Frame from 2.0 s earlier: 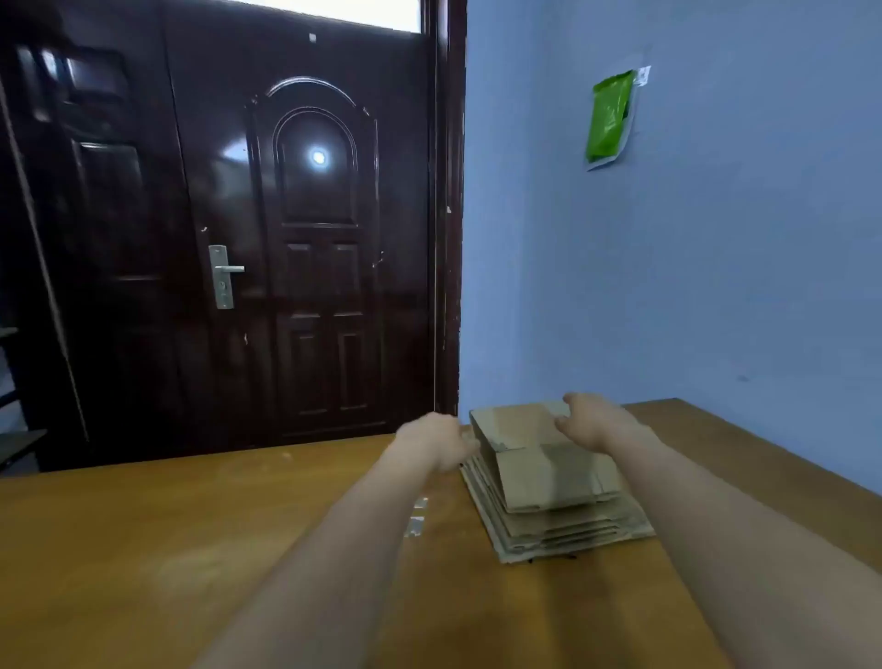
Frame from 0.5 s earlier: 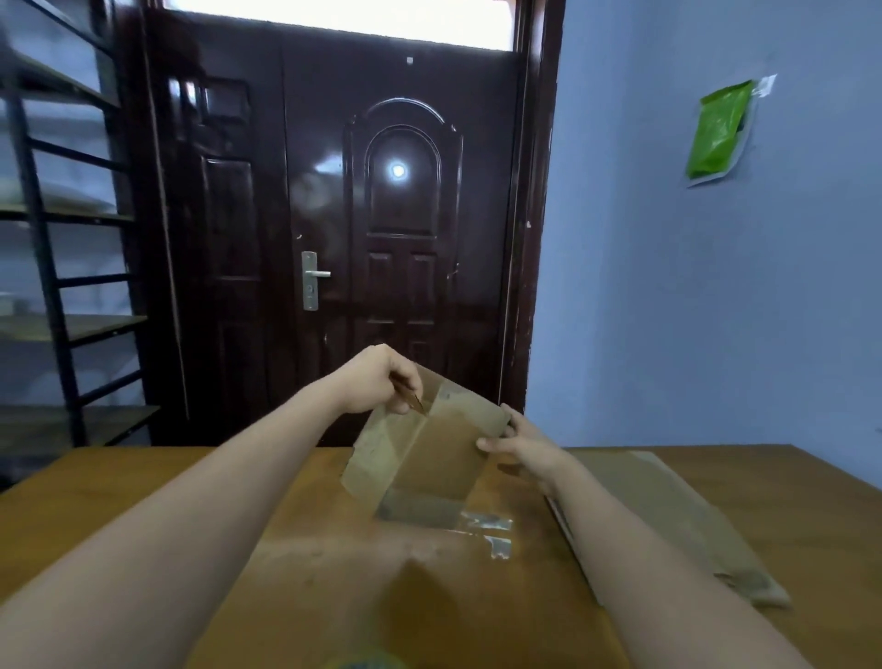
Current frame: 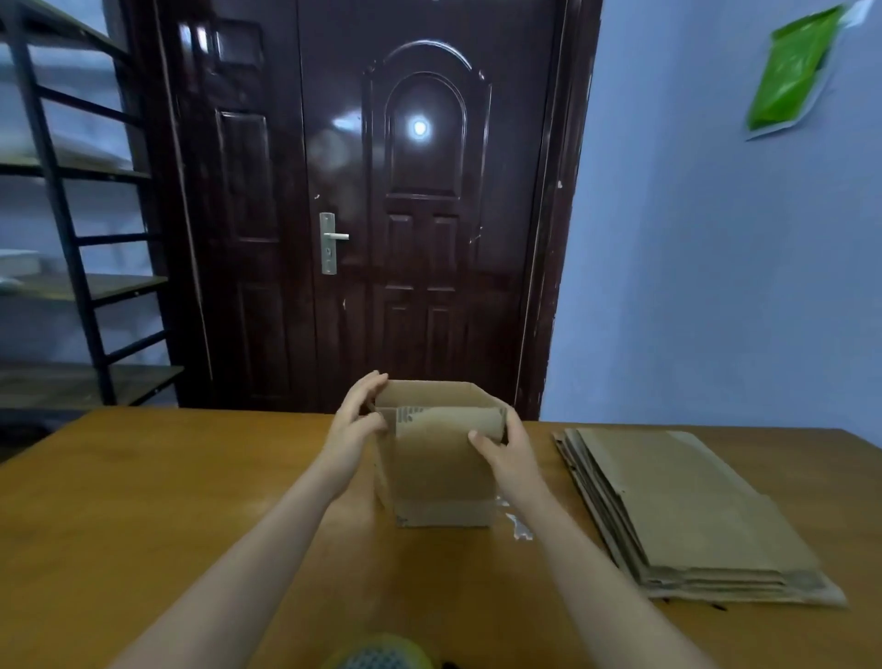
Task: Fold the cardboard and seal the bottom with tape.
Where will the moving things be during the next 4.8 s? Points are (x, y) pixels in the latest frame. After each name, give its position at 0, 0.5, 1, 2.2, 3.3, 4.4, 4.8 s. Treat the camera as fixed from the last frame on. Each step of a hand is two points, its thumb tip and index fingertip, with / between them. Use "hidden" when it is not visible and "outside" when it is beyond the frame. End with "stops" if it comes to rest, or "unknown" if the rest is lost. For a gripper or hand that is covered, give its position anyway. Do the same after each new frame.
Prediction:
small brown cardboard box: (440, 455) (426, 449) (423, 448) (426, 474) (431, 484) (433, 473) (433, 473)
yellowish roll of clear tape: (379, 657) (379, 657) (379, 657) (379, 657) (379, 657) outside (386, 663)
left hand: (388, 419)/(395, 377) (410, 416)/(425, 397) (402, 405)/(387, 372) (397, 421)/(395, 408) (452, 639)/(447, 640) (443, 608)/(411, 622) (376, 508)/(380, 544)
right hand: (469, 430)/(481, 401) (445, 432)/(472, 398) (454, 417)/(457, 409) (458, 423)/(453, 411) (472, 447)/(470, 454) (470, 475)/(459, 485) (451, 483)/(433, 494)

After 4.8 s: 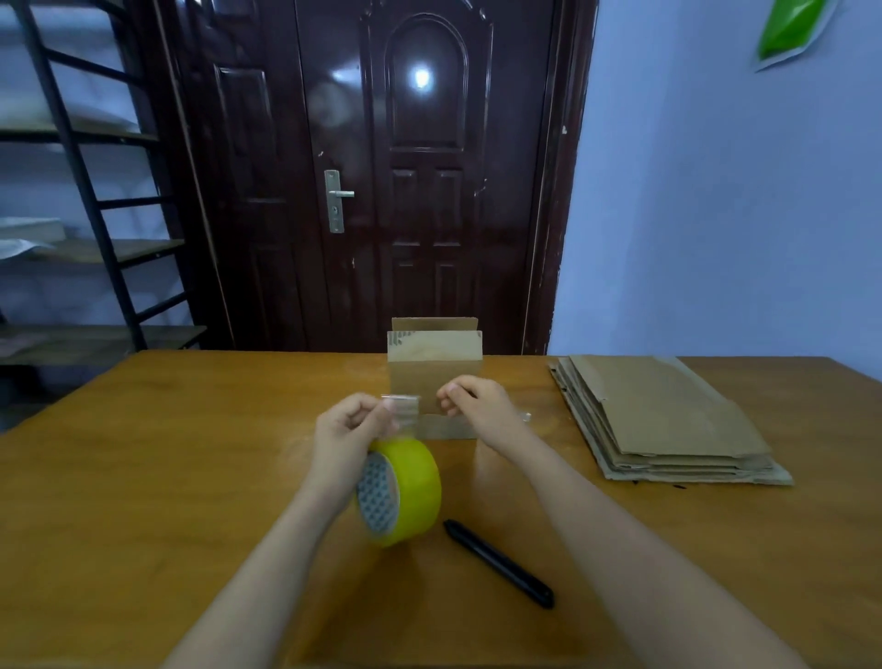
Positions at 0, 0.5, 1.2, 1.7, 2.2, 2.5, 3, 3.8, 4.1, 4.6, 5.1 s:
yellowish roll of clear tape: (397, 490) (395, 398) (439, 350) (511, 322) (519, 320) (552, 315) (551, 303) (539, 299) (535, 298) (535, 299) (527, 325)
left hand: (386, 400)/(390, 425) (341, 336)/(352, 353) (367, 301)/(372, 310) (365, 214)/(369, 221) (370, 214)/(374, 223) (363, 247)/(367, 254) (356, 279)/(367, 285) (406, 298)/(389, 290) (398, 291)/(387, 283) (403, 294)/(390, 298) (387, 301)/(378, 305)
right hand: (450, 387)/(435, 397) (382, 390)/(383, 403) (426, 349)/(432, 353) (492, 259)/(520, 302) (522, 298)/(513, 320) (512, 312)/(534, 321) (513, 286)/(536, 299) (505, 283)/(525, 297) (503, 281)/(525, 296) (504, 280)/(522, 296) (496, 295)/(520, 310)

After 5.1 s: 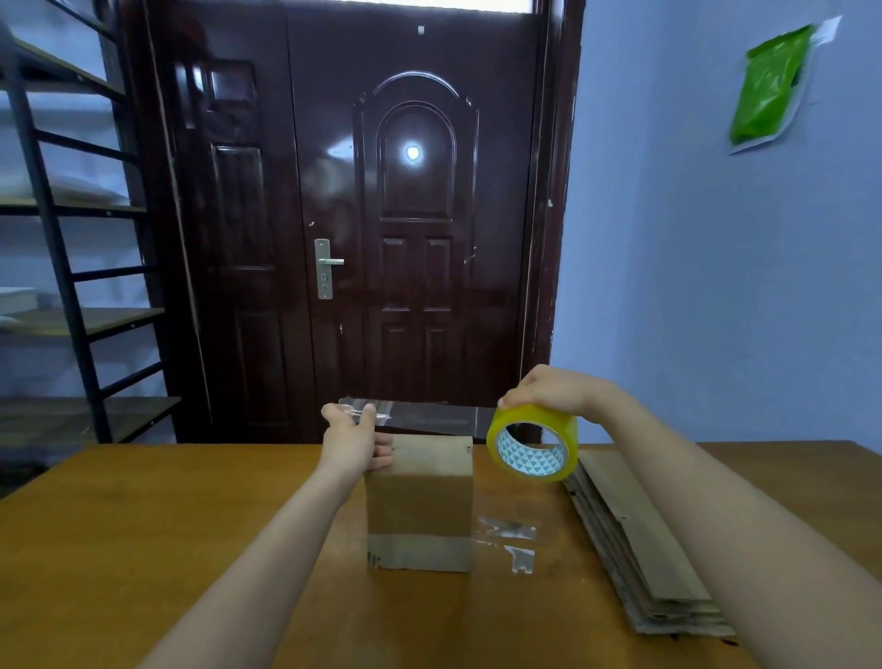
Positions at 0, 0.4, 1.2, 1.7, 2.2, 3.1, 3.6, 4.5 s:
yellowish roll of clear tape: (532, 441) (521, 459) (517, 467) (517, 467) (517, 471) (516, 479) stops
left hand: (369, 404)/(357, 408) (358, 425)/(351, 410) (365, 435)/(360, 429) (353, 441)/(357, 439) (349, 429)/(353, 432) (371, 457)/(371, 476) (344, 431)/(358, 423) (467, 494)/(456, 428)
right hand: (494, 399)/(522, 417) (479, 415)/(509, 433) (476, 432)/(500, 446) (478, 432)/(502, 446) (482, 434)/(503, 449) (480, 438)/(501, 456) stops

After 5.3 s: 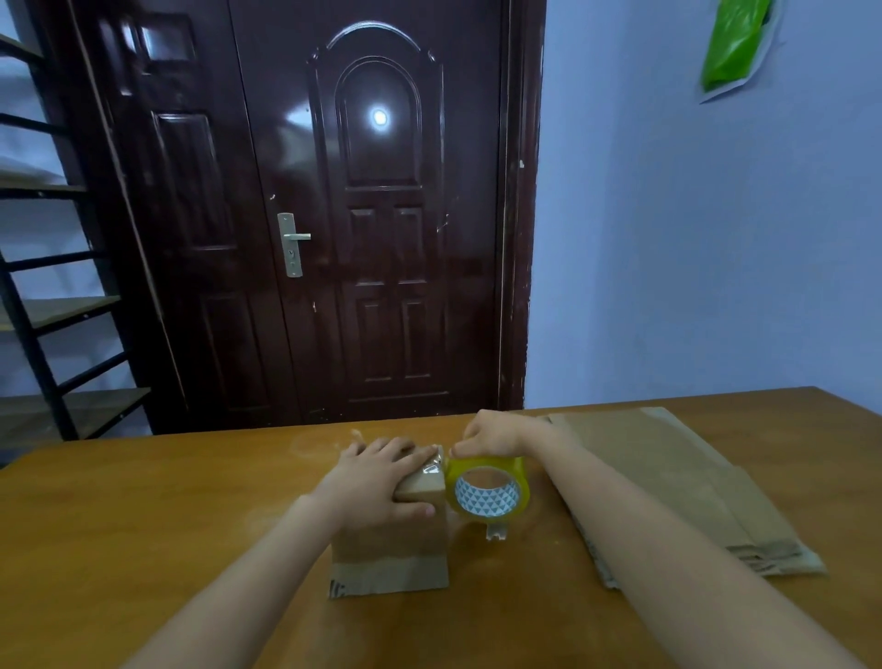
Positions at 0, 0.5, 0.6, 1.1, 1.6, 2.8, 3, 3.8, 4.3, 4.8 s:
yellowish roll of clear tape: (487, 488) (488, 493) (487, 495) (521, 493) stops
black utility knife: hidden hidden hidden outside outside (525, 475) (525, 462) (506, 503) (487, 518) (441, 668)
left hand: (437, 506)/(437, 441) (437, 505)/(445, 443) (436, 504)/(447, 443) (433, 503)/(441, 443) (437, 502)/(446, 444) (448, 445)/(481, 461) (451, 449)/(487, 459) stops
right hand: (446, 448)/(471, 462) (448, 448)/(462, 467) (449, 445)/(463, 461) (462, 443)/(486, 442) (476, 422)/(489, 445) (538, 482)/(520, 474) (529, 491)/(520, 459) (503, 501)/(507, 500) (482, 507)/(484, 506) (459, 637)/(441, 645)

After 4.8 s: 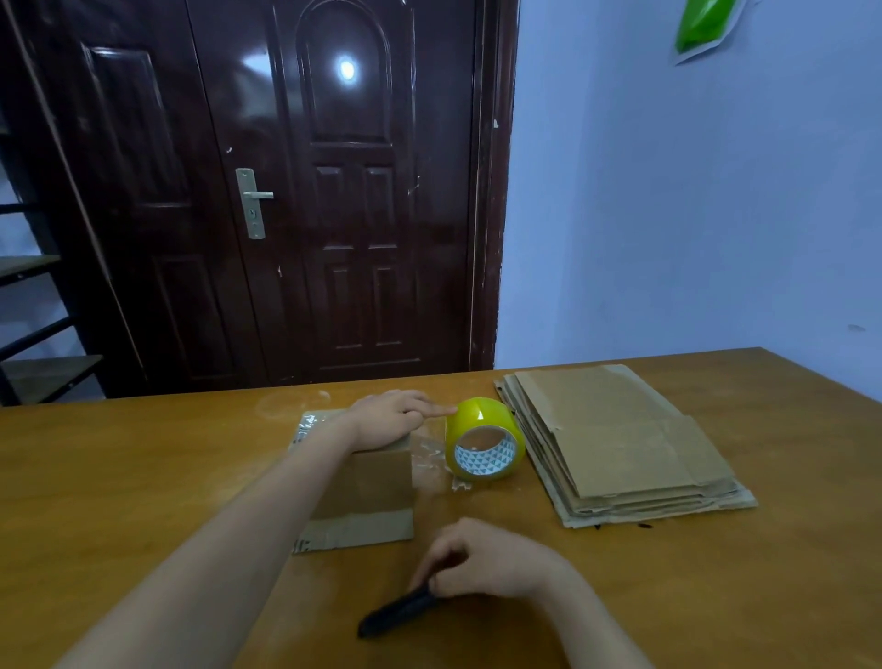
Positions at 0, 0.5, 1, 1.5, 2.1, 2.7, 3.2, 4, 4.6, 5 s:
small brown cardboard box: (356, 483) (357, 485) (356, 482) (356, 484) (358, 484) (354, 484) (339, 463) (328, 468) (324, 472) (322, 470)
yellowish roll of clear tape: (484, 439) (484, 439) (483, 437) (485, 430) (489, 435) (498, 431) (477, 447) (469, 526) (457, 540) (460, 530)
left hand: (420, 409)/(456, 408) (419, 413)/(456, 410) (417, 417)/(450, 414) (416, 423)/(414, 438) (426, 444)/(414, 460) (424, 434)/(431, 454) (411, 408)/(411, 404) (368, 399)/(348, 371) (357, 392)/(347, 395) (337, 384)/(318, 351)
right hand: (424, 577)/(407, 585) (428, 440)/(464, 376) (436, 443)/(444, 419) (441, 428)/(444, 424) (449, 425)/(453, 422) (456, 419)/(460, 418) (466, 409)/(464, 412) (404, 516)/(400, 520) (367, 525)/(370, 529) (402, 397)/(398, 414)

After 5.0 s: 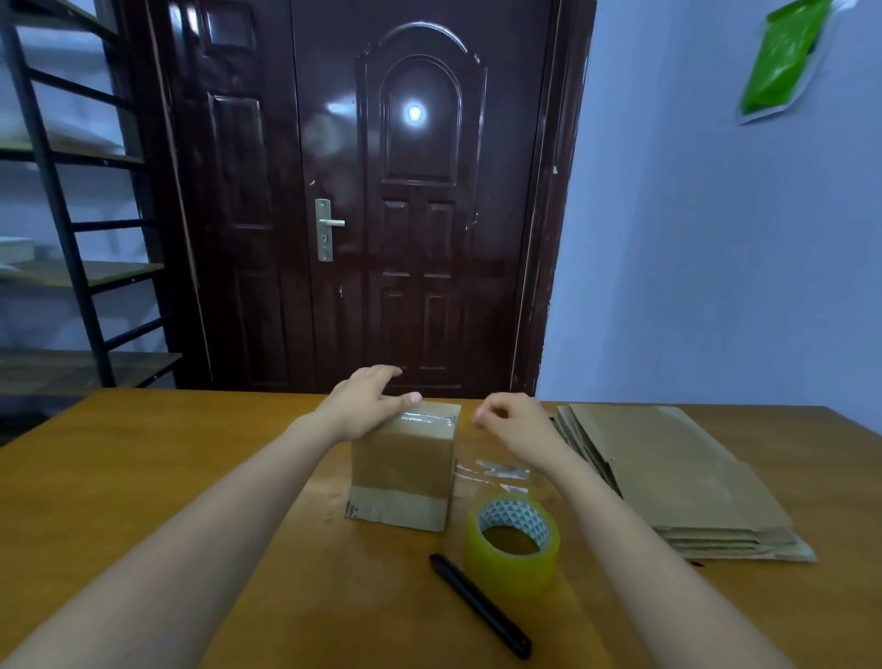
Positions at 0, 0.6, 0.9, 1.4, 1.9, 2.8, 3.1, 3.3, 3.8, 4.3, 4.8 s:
small brown cardboard box: (402, 466) (400, 467) (397, 379) (410, 394) (435, 413) (384, 382) (363, 387) (356, 393) (349, 378) stops
left hand: (420, 393)/(401, 364) (428, 453)/(421, 390) (373, 344)/(374, 344) (357, 360)/(392, 392) (372, 387)/(369, 393) (327, 356)/(328, 360) (315, 352)/(318, 362) (310, 353)/(327, 367) (303, 356)/(320, 367) (298, 350)/(309, 367) (326, 360)/(315, 356)
right hand: (474, 411)/(471, 424) (440, 405)/(438, 415) (494, 363)/(482, 369) (427, 355)/(456, 321) (437, 348)/(451, 358) (441, 351)/(440, 359) (411, 361)/(408, 367) (397, 364)/(397, 380) (390, 360)/(378, 373) (386, 361)/(378, 379) (425, 407)/(441, 407)

